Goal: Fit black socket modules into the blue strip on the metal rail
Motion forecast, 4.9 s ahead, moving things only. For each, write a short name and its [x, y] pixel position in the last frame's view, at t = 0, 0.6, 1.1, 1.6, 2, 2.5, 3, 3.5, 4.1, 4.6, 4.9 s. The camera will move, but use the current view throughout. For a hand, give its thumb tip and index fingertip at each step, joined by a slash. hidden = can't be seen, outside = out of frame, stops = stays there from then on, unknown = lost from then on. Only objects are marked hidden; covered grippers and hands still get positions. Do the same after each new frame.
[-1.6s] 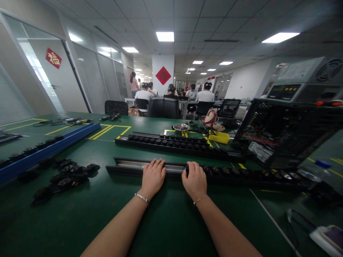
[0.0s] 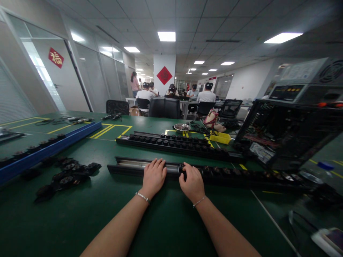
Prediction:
black socket module: [182, 168] [178, 168] [176, 168] [175, 167] [174, 168] [174, 167] [173, 167] [170, 166] [168, 165] stops
right hand: [183, 174]/[181, 171] [183, 176]/[179, 170] [182, 177]/[176, 172] [180, 176]/[176, 172] [179, 177]/[176, 172] [178, 178]/[175, 173] [177, 178]/[174, 172] [176, 180]/[171, 172] [177, 179]/[171, 172] [178, 179]/[170, 171] [178, 176]/[174, 172]

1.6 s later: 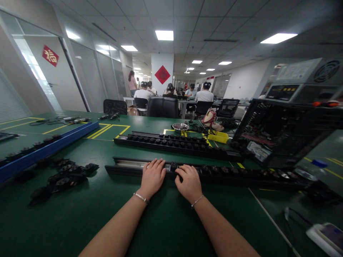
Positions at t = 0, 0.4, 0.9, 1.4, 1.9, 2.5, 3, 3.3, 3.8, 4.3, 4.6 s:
black socket module: [174, 167] [173, 167] [173, 167] [172, 166] [169, 166] [166, 165] [165, 164] [165, 165] [163, 164] [159, 164] [157, 164]

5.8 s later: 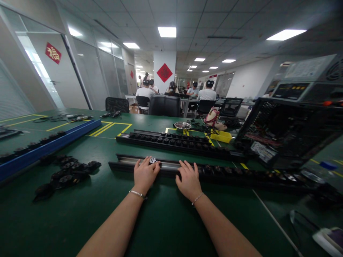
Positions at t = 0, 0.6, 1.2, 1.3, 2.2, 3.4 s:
black socket module: [153, 161] [148, 160] [140, 160] [137, 159] [129, 158] [121, 158]
left hand: [157, 165]/[159, 162] [152, 163]/[155, 162] [143, 161]/[147, 160] [140, 161]/[144, 160] [132, 160]/[135, 158] [123, 158]/[129, 158]

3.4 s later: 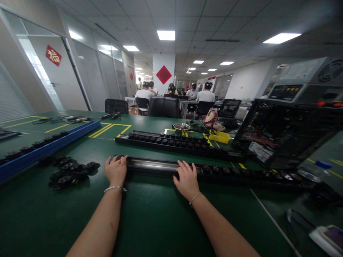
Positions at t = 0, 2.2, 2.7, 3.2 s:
black socket module: [120, 158] hidden hidden [102, 159]
right hand: [175, 175]/[175, 172] [175, 176]/[175, 173] [175, 176]/[175, 173] [179, 171]/[179, 165]

